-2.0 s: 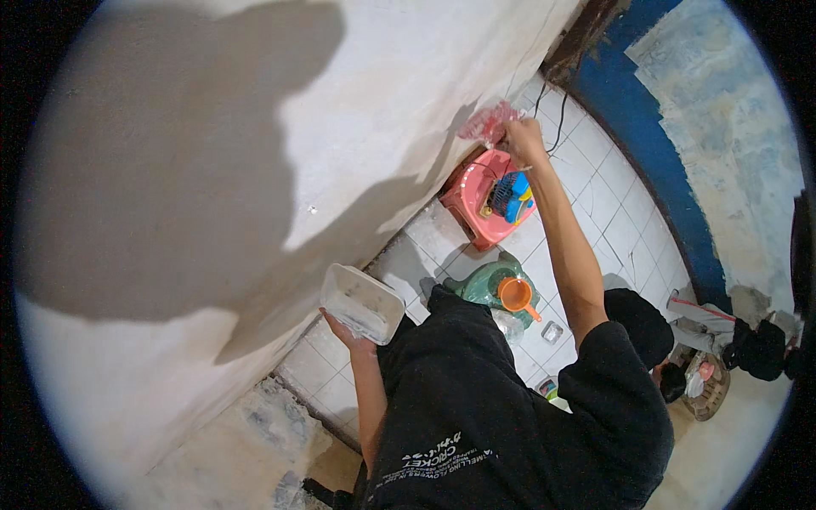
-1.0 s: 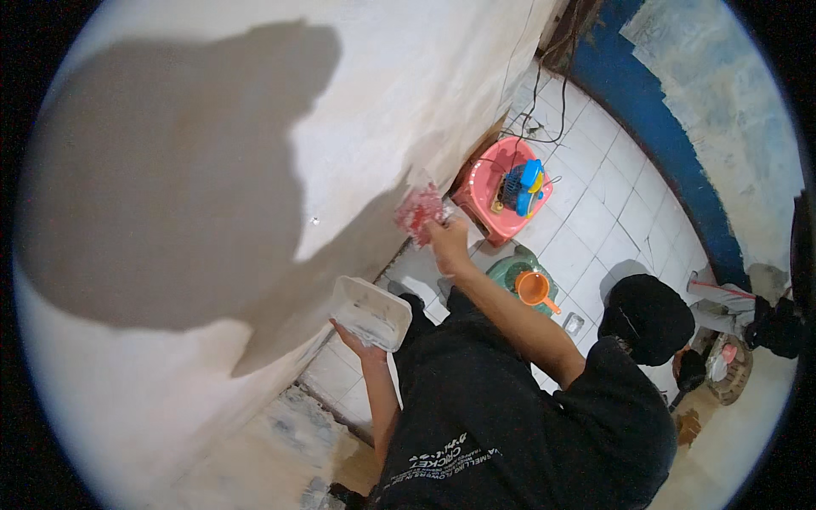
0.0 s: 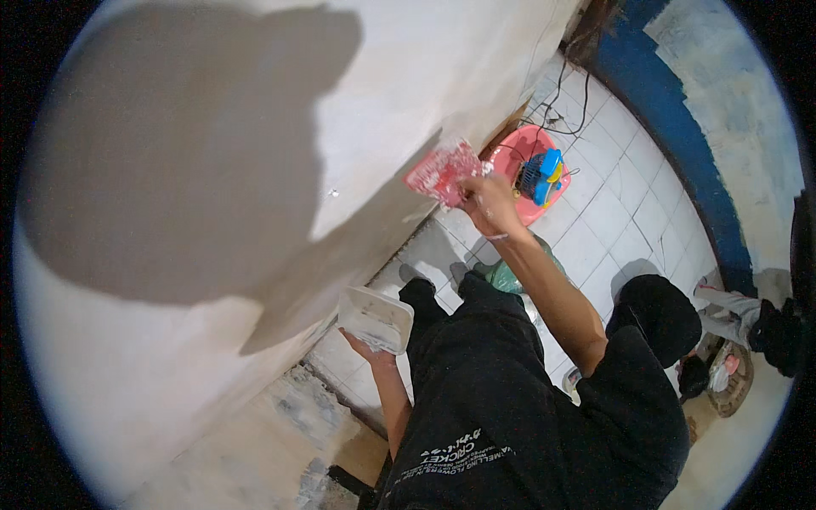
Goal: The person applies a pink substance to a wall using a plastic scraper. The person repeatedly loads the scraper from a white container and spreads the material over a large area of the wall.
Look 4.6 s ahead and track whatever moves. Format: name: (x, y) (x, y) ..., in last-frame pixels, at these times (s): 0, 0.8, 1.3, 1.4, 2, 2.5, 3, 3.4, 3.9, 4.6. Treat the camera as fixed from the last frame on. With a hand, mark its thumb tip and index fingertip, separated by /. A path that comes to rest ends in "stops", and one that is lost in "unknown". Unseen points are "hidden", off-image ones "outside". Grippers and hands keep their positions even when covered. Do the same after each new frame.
red plastic scraper: (445, 173) (487, 93) (496, 77) (444, 119) (494, 79) (484, 125) (519, 96) (520, 62) (493, 101) (590, 4)
white plastic container: (375, 320) (370, 322) (375, 303) (373, 307) (373, 314) (362, 332) (370, 325) (359, 321) (364, 308) (368, 299)
left hand: (341, 327)/(353, 303) (335, 331)/(349, 306) (336, 311)/(352, 285) (335, 311)/(351, 287) (338, 318)/(350, 295) (330, 334)/(343, 308) (333, 337)/(346, 312) (326, 329)/(338, 305) (328, 317)/(343, 291) (329, 309)/(344, 281)
right hand: (457, 177)/(453, 180) (477, 116)/(477, 119) (482, 109)/(484, 105) (445, 151)/(446, 142) (523, 86)/(520, 94) (506, 111)/(504, 117) (529, 95)/(526, 101) (542, 67)/(535, 70) (514, 111)/(511, 103) (587, 20)/(581, 11)

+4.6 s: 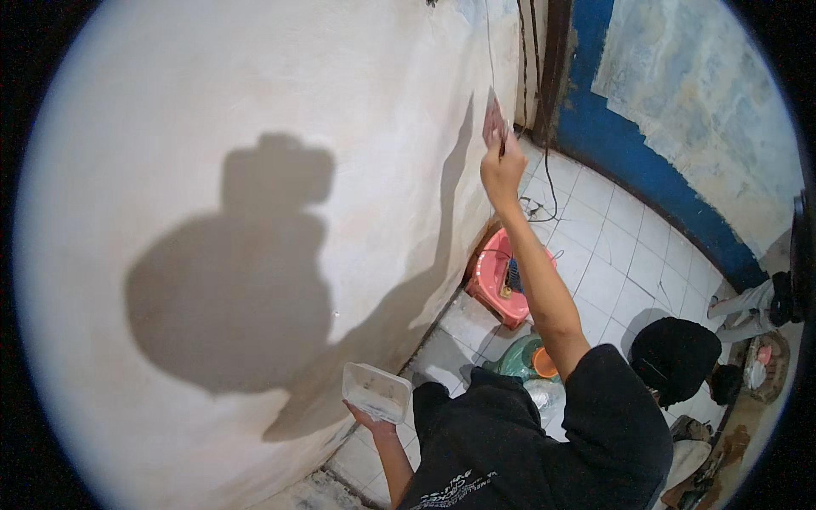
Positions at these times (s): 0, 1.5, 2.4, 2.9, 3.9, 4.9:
red plastic scraper: (493, 122) (426, 271) (418, 316) (418, 326) (432, 323) (469, 302)
white plastic container: (376, 393) (407, 350) (426, 320) (432, 321) (443, 321) (442, 306)
left hand: (343, 401)/(356, 380) (370, 356)/(383, 330) (380, 328)/(412, 301) (385, 327)/(416, 304) (396, 325)/(429, 302) (398, 307)/(422, 285)
right hand: (493, 139)/(490, 131) (445, 259)/(447, 254) (429, 316)/(429, 308) (429, 320)/(431, 314) (441, 316)/(447, 316) (482, 304)/(479, 302)

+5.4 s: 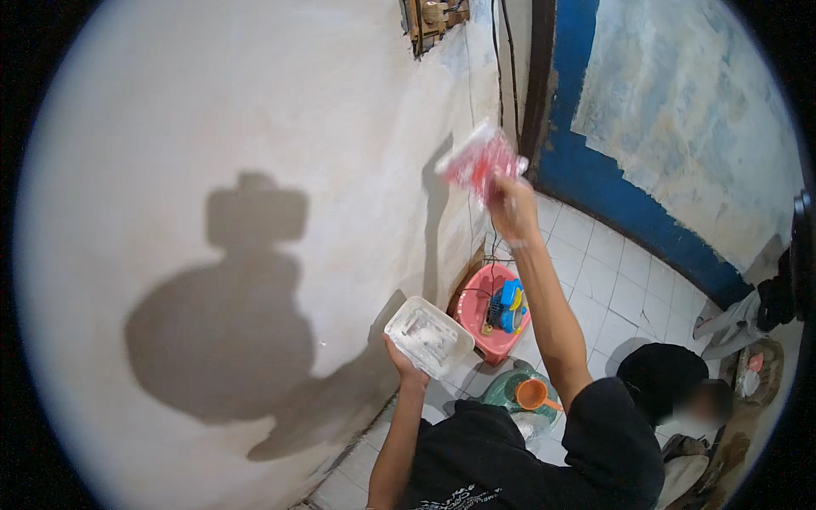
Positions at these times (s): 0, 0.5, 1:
red plastic scraper: (481, 163) (421, 118) (434, 98)
white plastic container: (428, 337) (423, 350) (417, 355)
left hand: (382, 336)/(408, 315) (380, 346)/(405, 331) (375, 354)/(396, 338)
right hand: (494, 173)/(485, 165) (439, 136)/(437, 111) (445, 116)/(445, 102)

